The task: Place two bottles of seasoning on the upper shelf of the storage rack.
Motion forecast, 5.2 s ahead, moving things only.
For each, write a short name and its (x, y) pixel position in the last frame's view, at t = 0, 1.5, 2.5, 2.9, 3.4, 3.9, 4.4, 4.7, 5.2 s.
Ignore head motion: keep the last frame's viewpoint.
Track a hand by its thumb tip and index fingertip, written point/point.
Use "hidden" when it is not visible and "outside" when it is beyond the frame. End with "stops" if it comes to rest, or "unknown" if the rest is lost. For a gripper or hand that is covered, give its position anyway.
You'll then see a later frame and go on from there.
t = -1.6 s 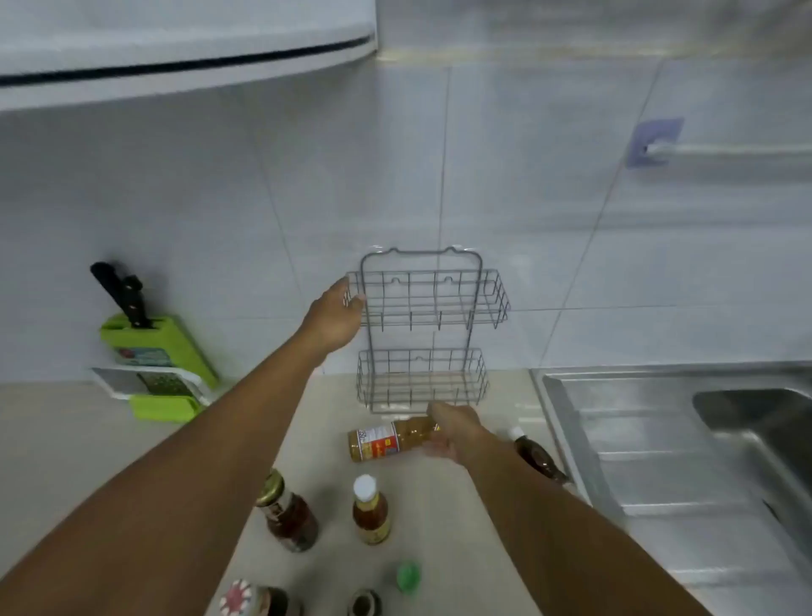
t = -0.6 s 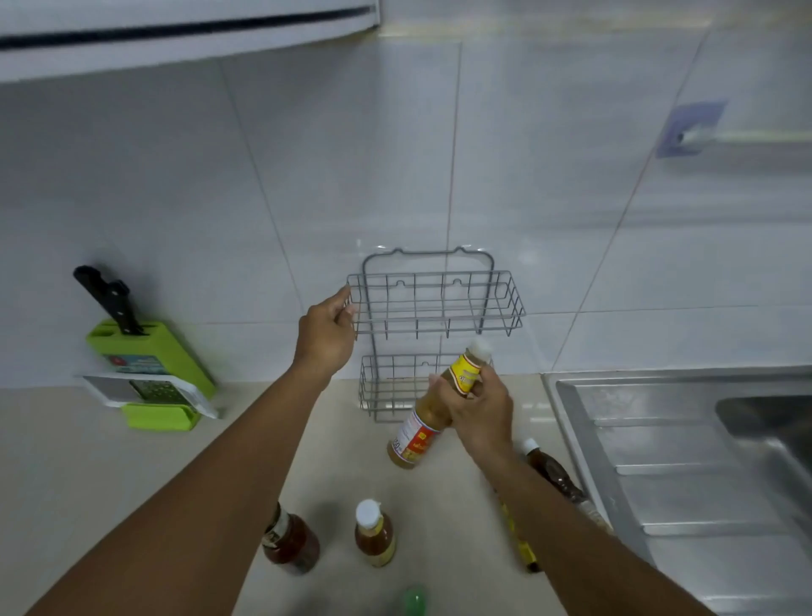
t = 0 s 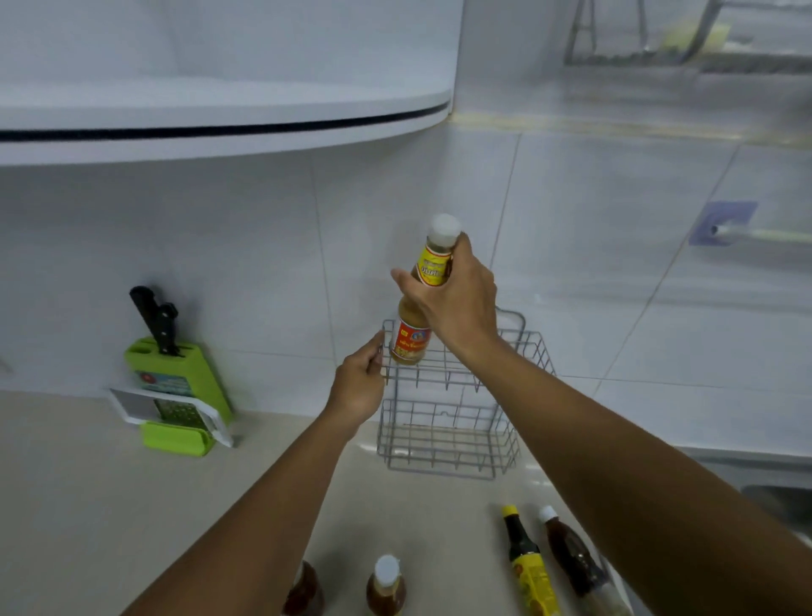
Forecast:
tall tan sauce bottle: (420, 300) (395, 305) stops
yellow-capped Maggi bottle: (529, 565) (529, 565) (566, 550) (528, 339) (468, 318) (456, 336) (438, 334) stops
dark brown bottle with white cap: (580, 564) (580, 564) (612, 553) (613, 349) (504, 322) (488, 332) (469, 330) stops
left hand: (378, 354)/(382, 329) (495, 450)/(484, 463) (572, 535)/(535, 502) (522, 306)/(491, 290) (491, 318)/(463, 290) (477, 311)/(452, 309) (458, 313)/(429, 274) (460, 311)/(429, 265) (304, 408)/(328, 400)
right hand: (395, 267)/(433, 254) (515, 398)/(515, 384) (594, 556)/(602, 539) (577, 359)/(586, 334) (494, 337)/(498, 305) (485, 361)/(483, 322) (466, 363)/(467, 327) (469, 367)/(472, 328) (430, 409)/(420, 379)

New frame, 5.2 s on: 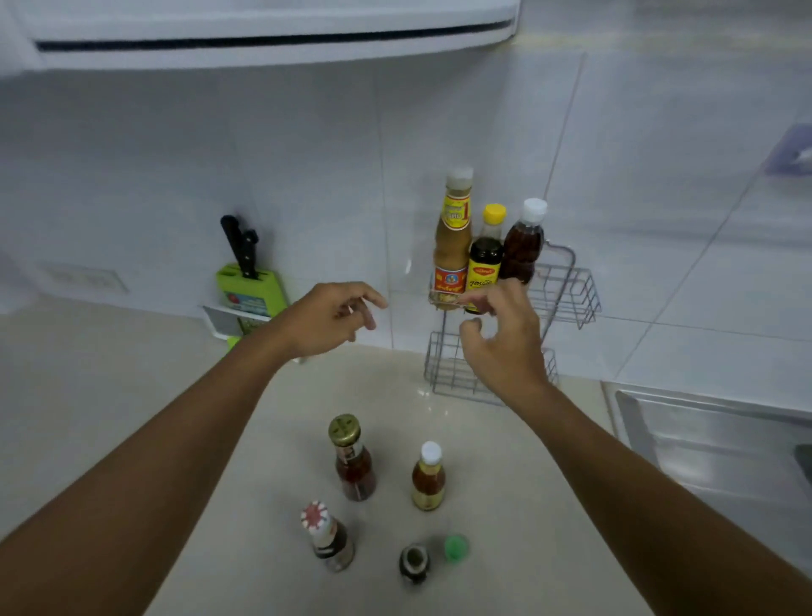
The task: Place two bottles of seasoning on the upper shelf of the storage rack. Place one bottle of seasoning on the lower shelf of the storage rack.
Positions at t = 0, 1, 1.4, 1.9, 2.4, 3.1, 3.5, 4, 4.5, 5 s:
red sauce bottle with gold cap: (353, 462) (338, 429) (351, 366) (369, 374) (427, 355) (458, 344) (444, 343) (434, 347) stops
left hand: (362, 315)/(383, 310) (344, 462)/(358, 437) (367, 400)/(375, 368) (386, 410)/(398, 380) (434, 397)/(420, 336) (411, 380)/(413, 360) (426, 376)/(432, 370) (417, 379)/(430, 372) (388, 394)/(409, 376) (397, 483)/(419, 447)
right hand: (472, 321)/(464, 293) (376, 399)/(347, 378) (388, 302)/(384, 297) (409, 291)/(406, 305) (420, 362)/(425, 350) (458, 368)/(458, 337) (443, 355)/(446, 342) (434, 353)/(438, 333) (446, 369)/(456, 338) (419, 477)/(418, 460)

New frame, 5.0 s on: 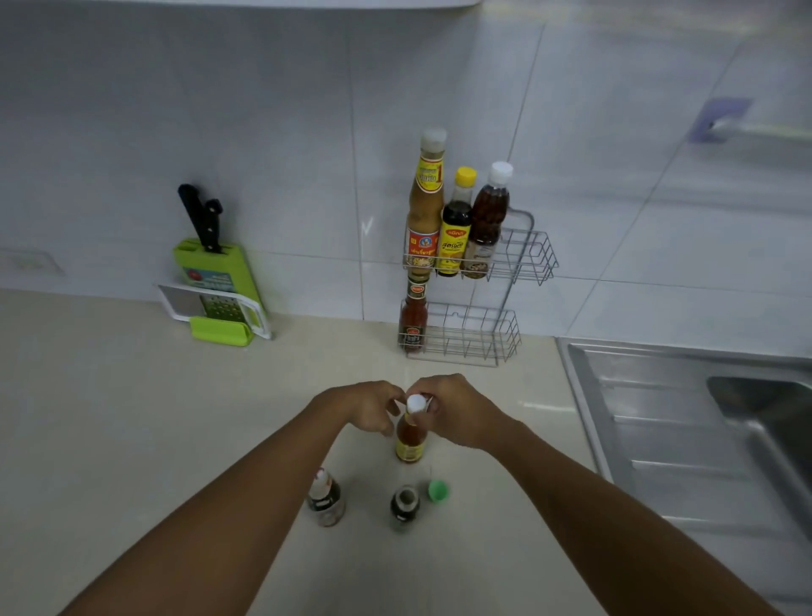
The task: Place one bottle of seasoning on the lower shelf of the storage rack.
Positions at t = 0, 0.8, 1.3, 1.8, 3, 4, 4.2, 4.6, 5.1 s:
small chili sauce bottle with white cap: (411, 431) (457, 342) (457, 340) (477, 332) (442, 320) stops
small dark bottle with green label: (403, 507) (403, 507) (403, 507) (403, 507) (403, 507) (403, 507) (403, 507) (408, 506) (433, 456)
green bottle cap: (438, 490) (438, 490) (438, 490) (438, 490) (438, 490) (438, 490) (438, 490) (436, 501) (464, 432)
left hand: (389, 432)/(406, 401) (443, 361)/(445, 325) (450, 364)/(454, 333) (469, 371)/(461, 319) (407, 341)/(414, 327) (411, 359)/(424, 343) (409, 446)/(440, 404) (404, 544)/(415, 489) (456, 472)/(446, 458)
right hand: (412, 422)/(409, 408) (509, 310)/(508, 336) (500, 310)/(510, 335) (462, 320)/(455, 330) (432, 316)/(444, 307) (459, 353)/(456, 333) (469, 412)/(452, 395) (449, 517)/(427, 487) (465, 451)/(461, 414)

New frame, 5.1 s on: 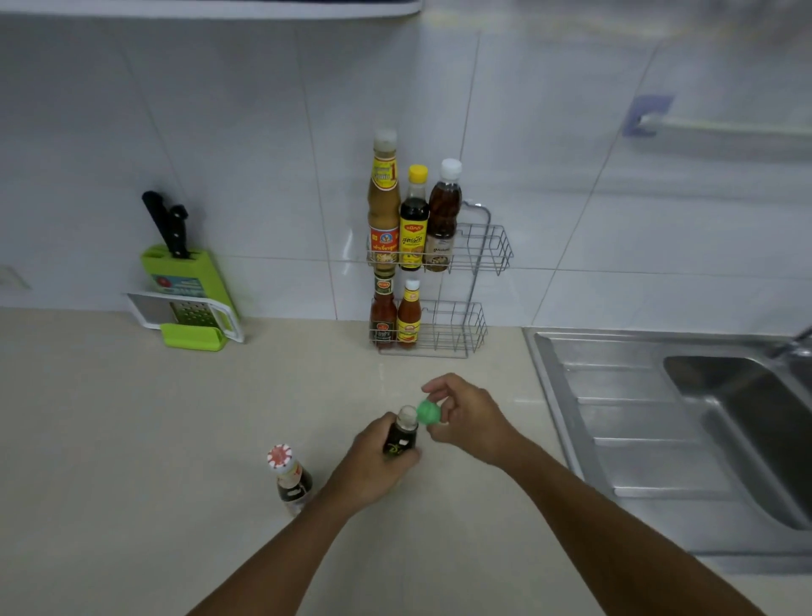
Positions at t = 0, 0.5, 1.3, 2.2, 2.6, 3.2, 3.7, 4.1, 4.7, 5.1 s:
small dark bottle with green label: (400, 436) (420, 369) (426, 386) (441, 340) (450, 302) (435, 320) stops
green bottle cap: (429, 411) (452, 353) (471, 333) (471, 296) (472, 286) (440, 300) stops
left hand: (421, 448)/(412, 436) (438, 391)/(441, 371) (447, 397)/(453, 389) (459, 351)/(444, 323) (405, 334)/(393, 306) (384, 319)/(390, 310) (376, 332)/(380, 322) (352, 322)/(368, 314) (279, 520)/(301, 469) (317, 489)/(316, 478)
right hand: (430, 429)/(425, 394) (456, 365)/(431, 343) (448, 325)/(471, 340) (446, 298)/(447, 313) (447, 297)/(456, 289) (426, 318)/(435, 310) (436, 336)/(438, 307) (445, 330)/(453, 301) (288, 479)/(270, 441) (310, 440)/(315, 427)

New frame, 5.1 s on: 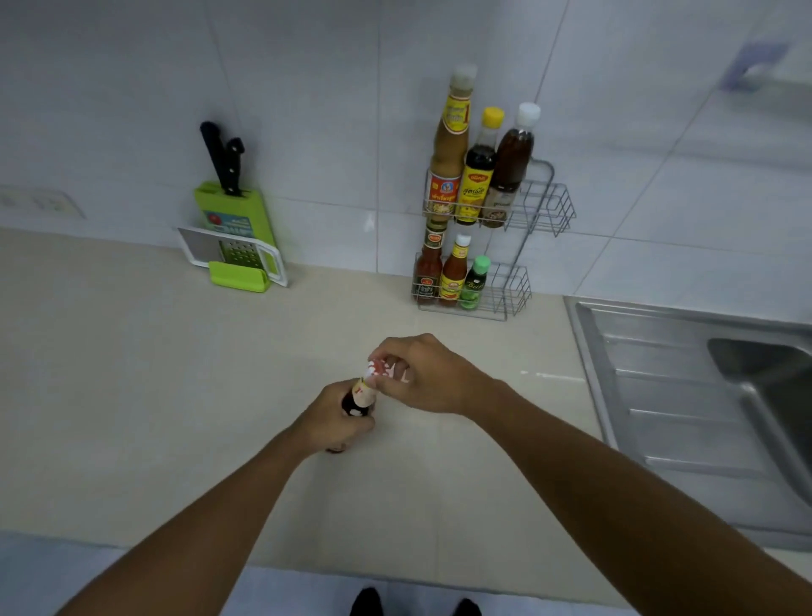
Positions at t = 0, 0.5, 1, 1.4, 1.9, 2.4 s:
dark bottle with red-and-white cap: (357, 404) (419, 315) (471, 308) (511, 268) (538, 234) (511, 249)
left hand: (367, 425)/(367, 414) (428, 333)/(433, 310) (470, 332)/(473, 308) (511, 320)/(496, 274) (425, 276)/(422, 263) (425, 289)/(426, 265)
right hand: (371, 376)/(373, 366) (478, 280)/(487, 317) (491, 318)/(514, 320) (492, 293)/(489, 286) (526, 256)/(534, 239) (505, 273)/(509, 259)

